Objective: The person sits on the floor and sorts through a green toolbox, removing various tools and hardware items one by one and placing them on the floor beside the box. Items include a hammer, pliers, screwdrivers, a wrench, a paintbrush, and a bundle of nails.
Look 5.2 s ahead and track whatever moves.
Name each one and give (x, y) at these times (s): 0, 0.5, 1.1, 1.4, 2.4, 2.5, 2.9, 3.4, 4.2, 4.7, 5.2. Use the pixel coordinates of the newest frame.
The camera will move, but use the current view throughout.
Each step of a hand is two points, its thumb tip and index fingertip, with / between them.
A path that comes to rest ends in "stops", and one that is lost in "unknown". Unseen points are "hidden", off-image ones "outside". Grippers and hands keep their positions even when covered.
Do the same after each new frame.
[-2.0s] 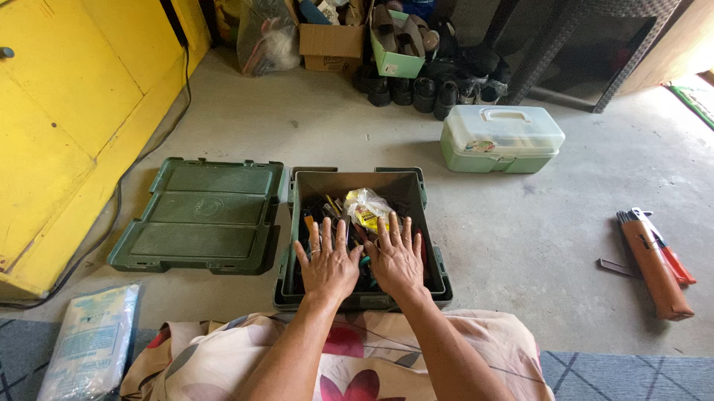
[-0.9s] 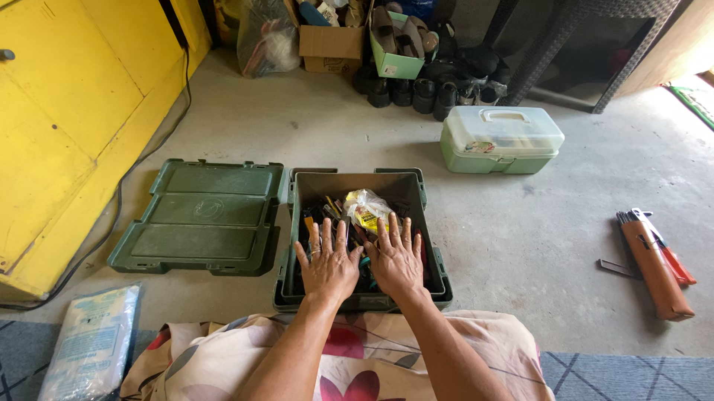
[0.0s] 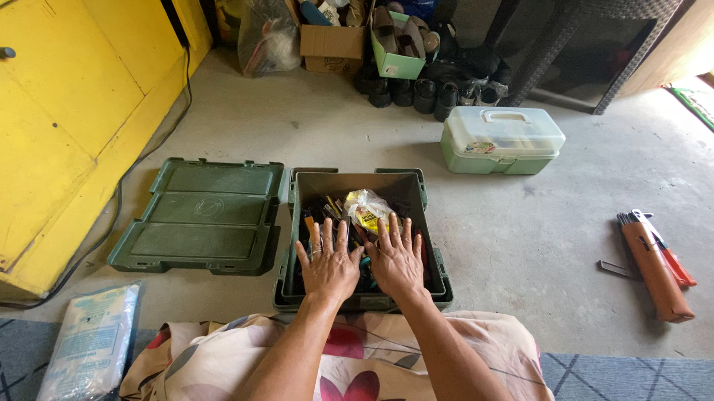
knotted clear plastic bag with yellow contents: (367, 209) (367, 209) (367, 209) (369, 212) (372, 213) (375, 214) (385, 204) (446, 198) (611, 272) (605, 282) (614, 290)
left hand: (361, 247)/(341, 222) (364, 248)/(345, 219) (359, 239)/(352, 235) (365, 240)/(358, 238) (360, 233)/(354, 234) (351, 230)/(352, 233) (355, 230)/(353, 230) (421, 226)/(414, 227) (608, 306)/(583, 282) (601, 323)/(595, 297) (535, 251)/(532, 237)
right hand: (367, 245)/(383, 218) (370, 249)/(383, 217) (382, 241)/(389, 212) (387, 232)/(394, 213) (377, 247)/(391, 228) (377, 248)/(391, 230) (390, 222)/(385, 217) (438, 220)/(439, 207) (599, 296)/(597, 288) (593, 302)/(621, 299) (538, 252)/(543, 232)

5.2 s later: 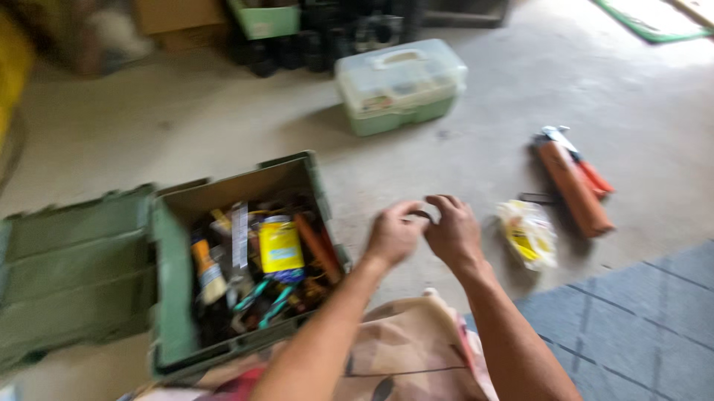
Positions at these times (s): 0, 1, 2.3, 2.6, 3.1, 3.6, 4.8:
yellow and blue flat packet: (280, 248) (288, 219) (505, 217) (512, 229) stops
silver adjustable wrench: (239, 245) (239, 245) (239, 245) (239, 245) (239, 245) (220, 252) (279, 215)
left hand: (421, 220)/(418, 204) (285, 235)/(285, 237) (491, 261)/(482, 227) (456, 243)/(443, 213) (224, 271)/(210, 266) (204, 282)/(203, 249) (266, 222)/(274, 213)
right hand: (426, 219)/(427, 196) (295, 227)/(298, 225) (495, 232)/(510, 227) (444, 216)/(446, 207) (248, 259)/(250, 258) (244, 275)/(210, 252) (308, 240)/(313, 223)

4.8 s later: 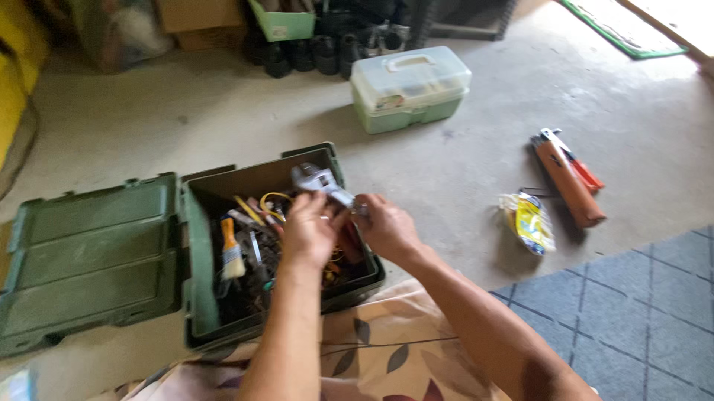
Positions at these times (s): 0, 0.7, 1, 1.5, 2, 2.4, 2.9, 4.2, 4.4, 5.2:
silver adjustable wrench: (329, 189) (477, 185) (484, 162) (485, 148) (492, 160) stops
claw hammer with brown handle: (349, 242) (349, 242) (349, 242) (349, 242) (349, 242) (349, 242) (324, 225) (362, 176) (440, 168) (492, 156)
left hand: (320, 193)/(326, 186) (495, 202)/(497, 197) (499, 181)/(504, 179) (496, 161)/(485, 162) (479, 167)/(466, 167) (329, 203)/(323, 192) (307, 232)/(301, 226) (370, 185)/(365, 169) (448, 194)/(439, 181) (497, 184)/(480, 178)
right hand: (355, 214)/(359, 200) (483, 211)/(487, 201) (489, 191)/(491, 182) (481, 169)/(490, 162) (476, 163)/(480, 159) (343, 209)/(345, 201) (318, 237)/(322, 211) (366, 195)/(363, 174) (437, 165)/(436, 172) (491, 173)/(494, 152)

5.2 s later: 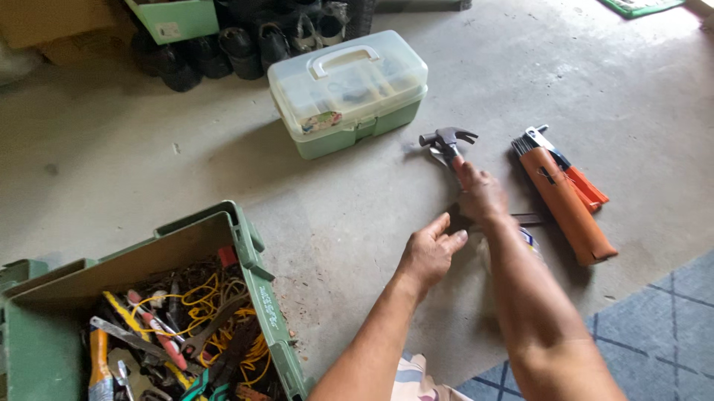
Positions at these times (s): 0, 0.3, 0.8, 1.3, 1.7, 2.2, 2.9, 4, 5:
claw hammer with brown handle: (461, 169) (452, 168) (463, 188) stops
green-handled pliers: (201, 387) (201, 387) (201, 387) (201, 387) (184, 386) outside outside (186, 338) (444, 193)
coil of yellow cord: (214, 317) (214, 317) (214, 317) (214, 317) (214, 317) (134, 323) (187, 271) (210, 307) (210, 307)
left hand: (464, 232)/(444, 214) (463, 216)/(442, 199) (293, 329)/(275, 278) outside/(160, 388) outside/(136, 387) outside outside (160, 334)/(193, 306) (441, 232)/(429, 230)
right hand: (461, 192)/(462, 162) (447, 199)/(454, 158) (285, 311)/(264, 268) (243, 383)/(220, 352) (179, 398)/(151, 385) (164, 395)/(172, 354) (183, 276)/(175, 269) (171, 374)/(184, 325) (440, 215)/(444, 194)

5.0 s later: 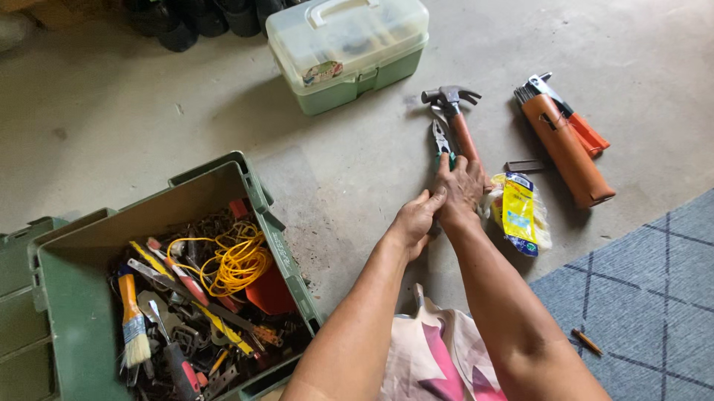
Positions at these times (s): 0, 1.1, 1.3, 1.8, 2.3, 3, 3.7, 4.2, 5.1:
yellow hacksaw blade: (192, 299) (192, 299) (192, 299) (192, 299) (192, 299) (166, 325) (110, 343) (95, 326) (61, 291)
dark metal hacksaw blade: (195, 299) (195, 299) (195, 299) (195, 299) (190, 296) (183, 307) (172, 295) (139, 297) (114, 273)
left hand: (443, 186)/(431, 189) (221, 325)/(220, 281) (102, 363)/(98, 340) (155, 366)/(148, 359) (186, 339)/(188, 335) (176, 327)/(182, 320) (134, 337)/(133, 331) (139, 320)/(144, 308) (151, 290)/(152, 286)
right hand: (442, 176)/(445, 154) (237, 298)/(229, 274) (181, 366)/(195, 336) (214, 360)/(220, 329) (197, 345)/(212, 319) (171, 364)/(183, 349) (161, 339)/(184, 350) (141, 348)/(149, 335) (146, 354)/(120, 326)

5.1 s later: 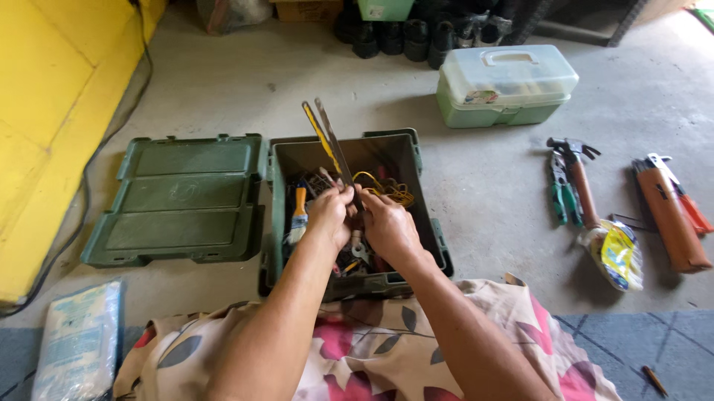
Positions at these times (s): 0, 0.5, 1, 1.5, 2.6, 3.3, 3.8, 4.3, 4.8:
yellow hacksaw blade: (331, 156) (498, 169) (530, 198) hidden hidden hidden hidden hidden hidden
dark metal hacksaw blade: (341, 164) (499, 174) (529, 206) (535, 200) (519, 214) stops
red and black screwdriver: (342, 242) (342, 242) (342, 242) (342, 242) hidden (309, 236) (303, 245) (307, 242) (303, 238)
left hand: (350, 186)/(352, 184) (501, 193)/(509, 195) (538, 217)/(543, 221) (543, 216)/(548, 218) (310, 223)/(305, 223) (311, 210)/(318, 218) (314, 219)/(315, 218) (319, 218)/(320, 219) (308, 218)/(311, 219)
right hand: (367, 210)/(358, 187) (500, 204)/(501, 190) (535, 226)/(535, 210) (531, 227)/(536, 217) (336, 257)/(347, 247) (364, 248)/(374, 241) (375, 236)/(373, 233) (369, 230)/(376, 235) (369, 214)/(372, 212)

